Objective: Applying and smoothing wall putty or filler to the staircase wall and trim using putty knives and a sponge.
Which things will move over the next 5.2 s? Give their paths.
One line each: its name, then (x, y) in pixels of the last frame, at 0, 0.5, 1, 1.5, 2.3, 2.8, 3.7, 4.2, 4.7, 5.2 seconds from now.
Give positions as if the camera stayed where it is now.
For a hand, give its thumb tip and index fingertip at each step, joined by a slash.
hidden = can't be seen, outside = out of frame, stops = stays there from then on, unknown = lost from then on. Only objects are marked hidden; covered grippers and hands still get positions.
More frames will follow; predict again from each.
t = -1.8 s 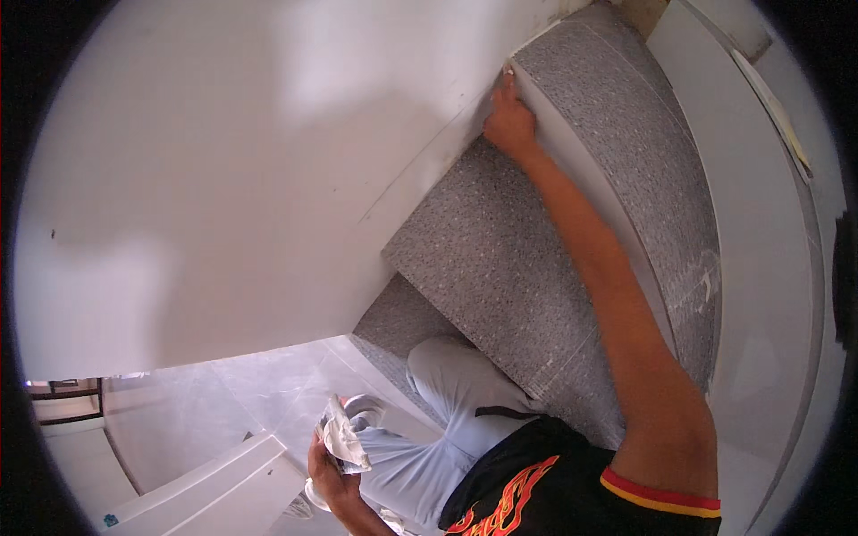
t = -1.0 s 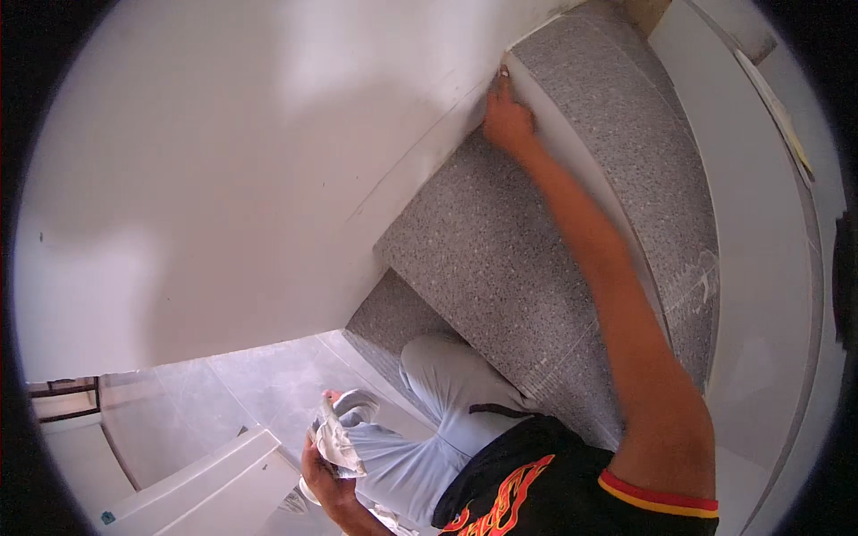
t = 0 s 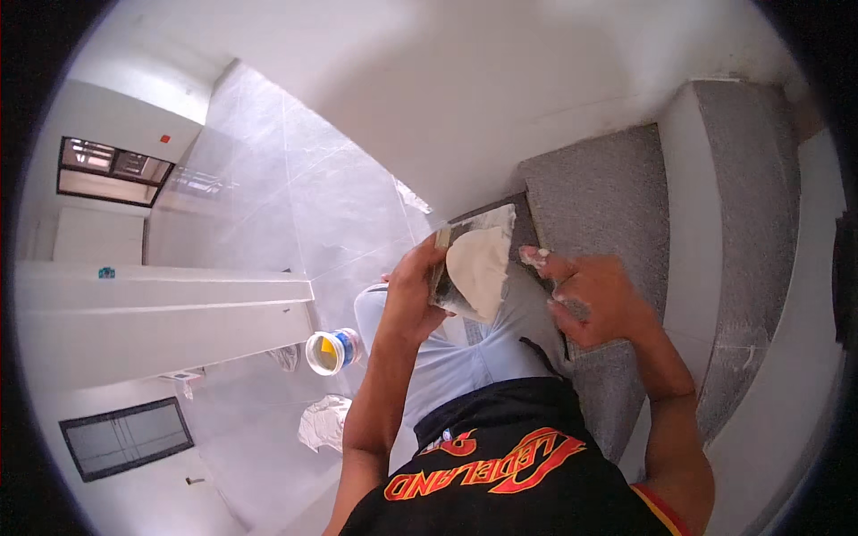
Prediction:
metal putty scraper: (476, 264) (472, 272) (471, 275) (443, 268) (381, 296) (390, 296) (396, 299) (436, 308) (389, 298) (384, 319)
left hand: (441, 243)/(472, 226) (430, 248)/(454, 228) (435, 254)/(461, 233) (421, 254)/(437, 231) (366, 287)/(376, 288) (375, 290)/(384, 291) (394, 301)/(392, 292) (410, 297)/(434, 279) (370, 296)/(384, 278) (369, 303)/(379, 305)
right hand: (564, 311)/(558, 292) (551, 314)/(553, 297) (551, 302)/(533, 292) (544, 284)/(548, 262) (653, 88)/(654, 91) (656, 95)/(656, 98) (588, 130)/(618, 91) (497, 342)/(453, 312) (506, 323)/(481, 284) (610, 268)/(626, 254)

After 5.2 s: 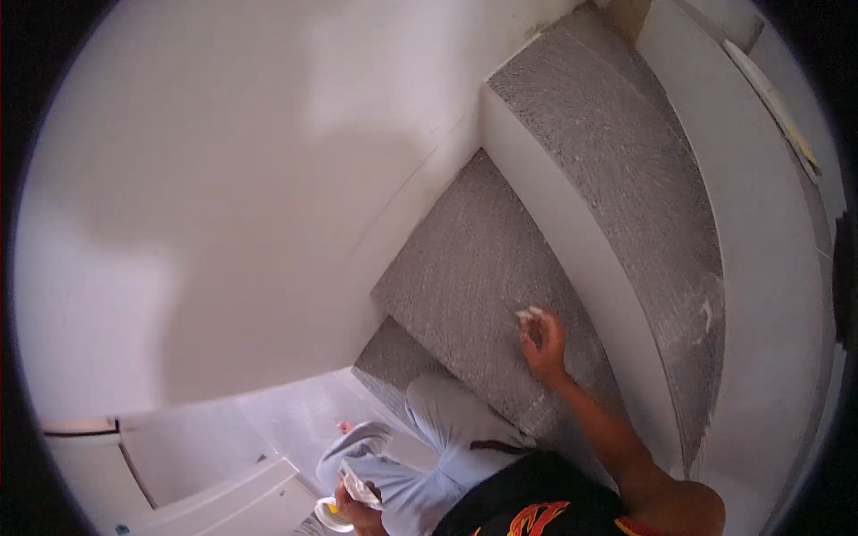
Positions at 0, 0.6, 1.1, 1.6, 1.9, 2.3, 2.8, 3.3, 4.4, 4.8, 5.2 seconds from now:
metal putty scraper: (358, 485) (383, 449) (417, 398) (427, 398) (349, 447) (355, 456) (364, 468) (328, 472) (389, 485) (356, 493) (416, 428)
yellow plastic spreader: (796, 142) (796, 142) (796, 142) (796, 142) (796, 142) (796, 142) (800, 129) (486, 358) (433, 491) (460, 420) (478, 416)
left hand: (337, 479)/(346, 477) (314, 440)/(323, 437) (380, 384)/(394, 370) (386, 403)/(404, 381) (316, 450)/(330, 429) (327, 463)/(332, 443) (336, 481)/(335, 459) (317, 497)/(305, 470) (372, 498)/(375, 476) (346, 511)/(337, 485) (414, 456)/(410, 432)
right hand: (523, 330)/(531, 307) (527, 356)/(540, 327) (515, 350)/(527, 309) (511, 435)/(485, 414) (776, 144)/(790, 134) (792, 121)/(797, 114) unknown

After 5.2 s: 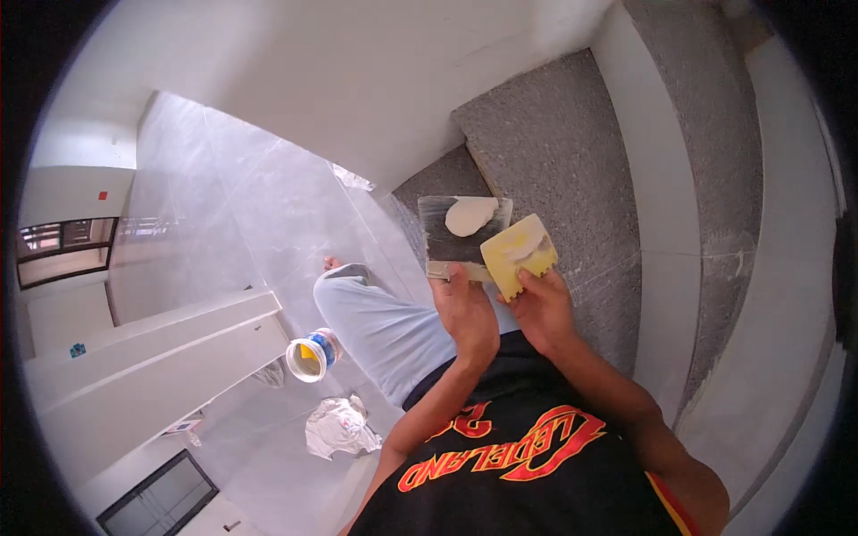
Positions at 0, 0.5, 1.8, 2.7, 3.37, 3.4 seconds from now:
metal putty scraper: (463, 234) (597, 193) (448, 214) (391, 249) stops
yellow plastic spreader: (519, 255) (623, 216) (552, 200) (476, 114) (480, 102) (478, 101)
left hand: (452, 263)/(451, 242) (549, 140)/(542, 113) (405, 209)/(418, 199) (363, 247)/(371, 237) stops
right hand: (523, 270)/(517, 247) (617, 231)/(620, 218) (568, 218)/(567, 194) (500, 126)/(486, 111) (508, 104)/(505, 99) (508, 104)/(505, 100)

